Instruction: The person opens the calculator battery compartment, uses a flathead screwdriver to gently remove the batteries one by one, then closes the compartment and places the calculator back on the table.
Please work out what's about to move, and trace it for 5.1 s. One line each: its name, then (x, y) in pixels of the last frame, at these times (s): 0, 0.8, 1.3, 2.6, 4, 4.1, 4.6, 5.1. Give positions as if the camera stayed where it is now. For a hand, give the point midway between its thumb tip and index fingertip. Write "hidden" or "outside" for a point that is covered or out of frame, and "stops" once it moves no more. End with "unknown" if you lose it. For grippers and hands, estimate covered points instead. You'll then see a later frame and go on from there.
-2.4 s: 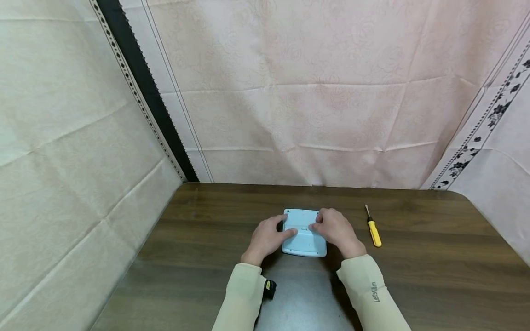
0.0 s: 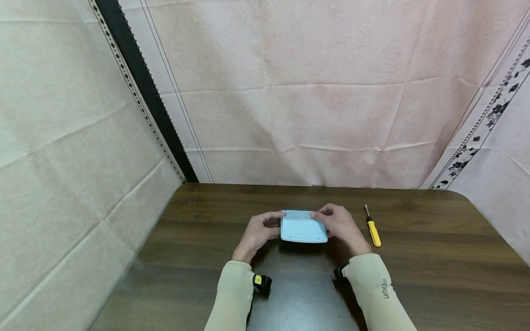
light blue calculator: (303, 226) (301, 215) (300, 210) (299, 213) (297, 218) (297, 218) (297, 222) (297, 223)
left hand: (283, 222) (279, 212) (279, 209) (277, 206) (275, 211) (275, 212) (276, 216) (276, 218)
right hand: (312, 216) (317, 209) (318, 207) (316, 206) (314, 211) (314, 212) (313, 216) (314, 218)

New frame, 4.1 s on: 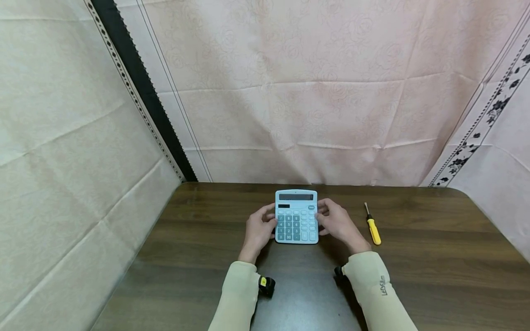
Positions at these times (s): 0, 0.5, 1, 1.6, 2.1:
right hand: (314, 210) (313, 214) (314, 217) (314, 221) (314, 222)

